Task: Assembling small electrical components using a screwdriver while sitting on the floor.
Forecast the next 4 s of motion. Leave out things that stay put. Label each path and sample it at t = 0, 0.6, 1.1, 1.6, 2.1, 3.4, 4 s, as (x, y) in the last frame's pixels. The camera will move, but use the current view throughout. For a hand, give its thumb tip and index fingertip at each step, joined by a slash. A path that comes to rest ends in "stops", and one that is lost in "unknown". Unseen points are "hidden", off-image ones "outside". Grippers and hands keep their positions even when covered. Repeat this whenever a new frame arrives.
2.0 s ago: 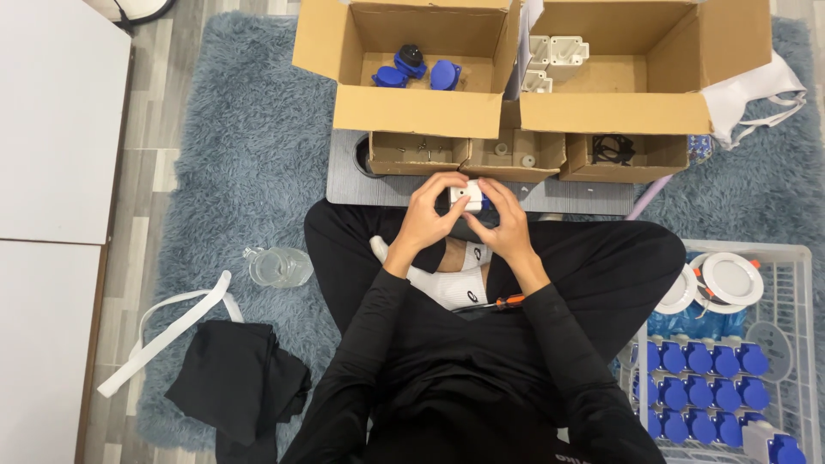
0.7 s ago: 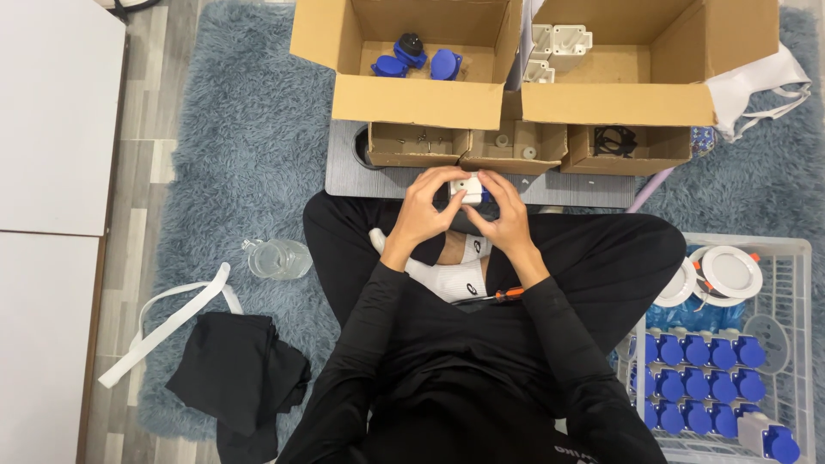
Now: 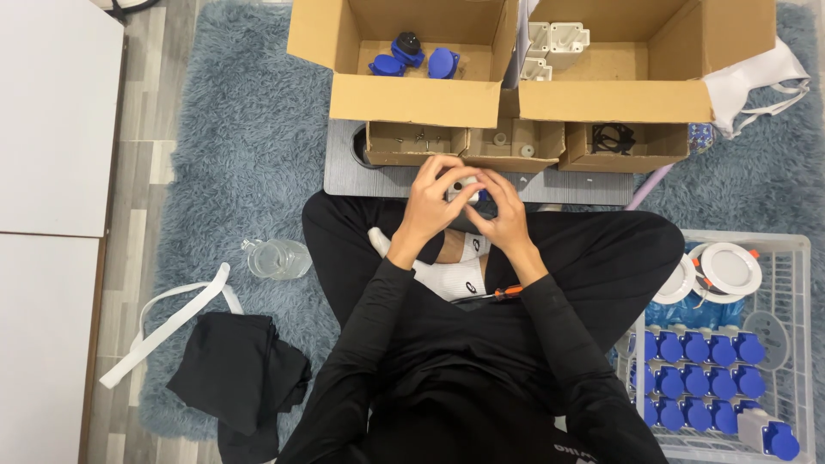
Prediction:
orange-handled screwdriver: (495, 294) (495, 294) (495, 294) (497, 295) (502, 292) (548, 225) (545, 225)
left hand: (478, 183)/(478, 172) (499, 185)/(494, 173) (491, 199)/(486, 181) (485, 203)/(487, 182) (484, 204)/(486, 183) (473, 208)/(473, 186) (470, 208)/(473, 177)
right hand: (462, 203)/(478, 173) (462, 204)/(479, 177) (504, 266)/(506, 247) (516, 304)/(517, 290) (520, 295)/(524, 286) (595, 228)/(586, 222) (572, 240)/(577, 226)

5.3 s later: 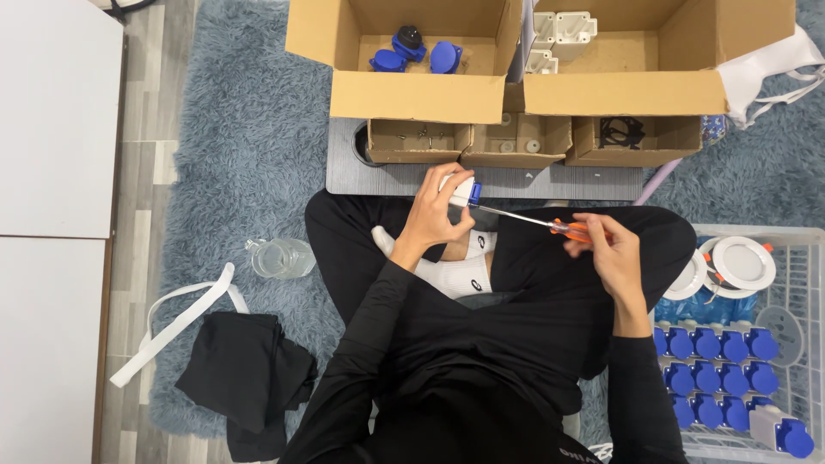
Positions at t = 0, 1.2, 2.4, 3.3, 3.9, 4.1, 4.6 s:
right hand: (592, 217)/(577, 212) (591, 218)/(580, 214) (599, 210)/(585, 208) (588, 220)/(591, 208) (590, 219)/(591, 207) (586, 226)/(590, 211) (592, 219)/(593, 205)

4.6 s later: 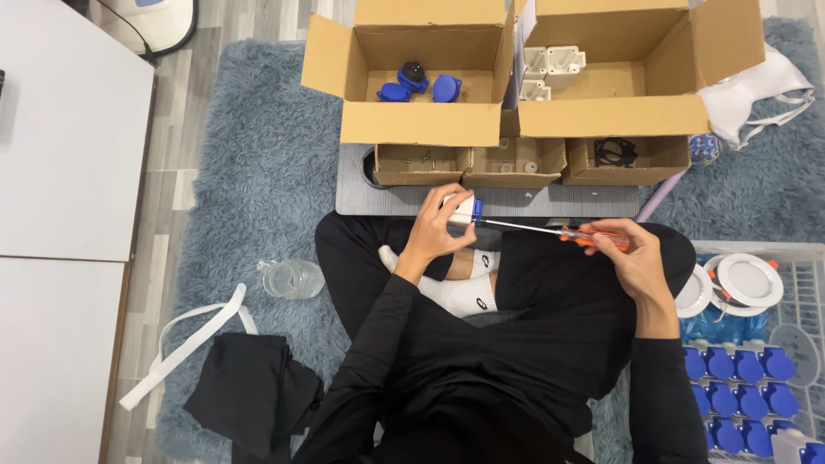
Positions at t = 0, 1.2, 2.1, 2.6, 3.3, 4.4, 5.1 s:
left hand: (474, 223)/(472, 191) (475, 219)/(472, 186) (451, 173)/(450, 172) (473, 208)/(471, 189) (470, 224)/(479, 202) (478, 218)/(475, 214) (479, 216)/(480, 207)
right hand: (593, 235)/(594, 222) (595, 239)/(592, 231) (607, 234)/(600, 226) (599, 238)/(597, 224) (617, 226)/(610, 221) (605, 228)/(598, 222) (583, 238)/(583, 224)

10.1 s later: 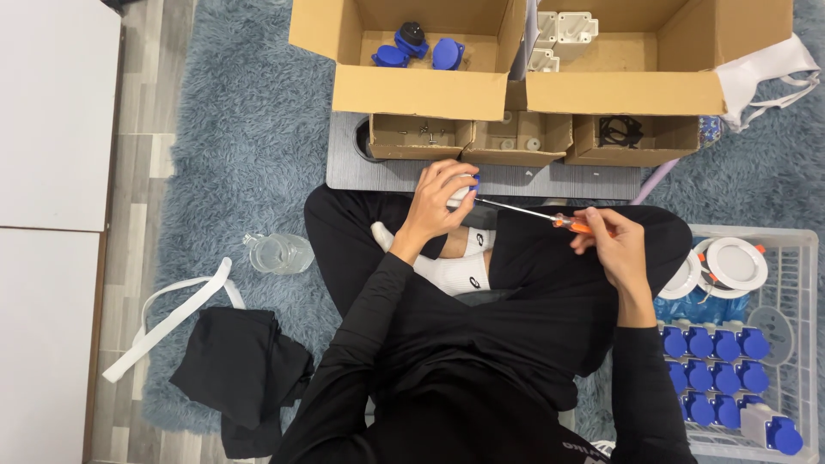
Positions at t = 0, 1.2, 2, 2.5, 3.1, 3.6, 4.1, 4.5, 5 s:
left hand: (476, 191)/(478, 184) (474, 197)/(477, 185) (470, 201)/(476, 185) (476, 198)/(482, 182) (470, 179)/(471, 175) (447, 154)/(441, 151) (479, 204)/(474, 163) (474, 201)/(478, 166) (473, 207)/(477, 193)
right hand: (591, 210)/(577, 210) (579, 223)/(585, 211) (587, 216)/(582, 211) (592, 227)/(592, 219) (606, 224)/(601, 218) (599, 227)/(598, 218) (599, 221)/(598, 207) (609, 214)/(602, 206) (606, 218)/(600, 212)

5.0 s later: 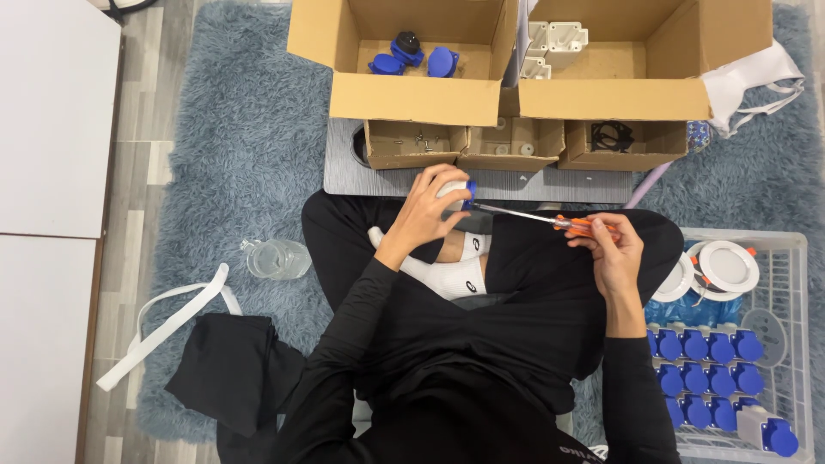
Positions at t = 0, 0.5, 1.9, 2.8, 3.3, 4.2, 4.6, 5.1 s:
right hand: (599, 221)/(593, 215) (596, 222)/(591, 216) (574, 233)/(574, 221) (575, 226)/(571, 220) (575, 225)/(572, 218) (581, 224)/(572, 221) (589, 227)/(581, 224) (598, 228)/(588, 224)

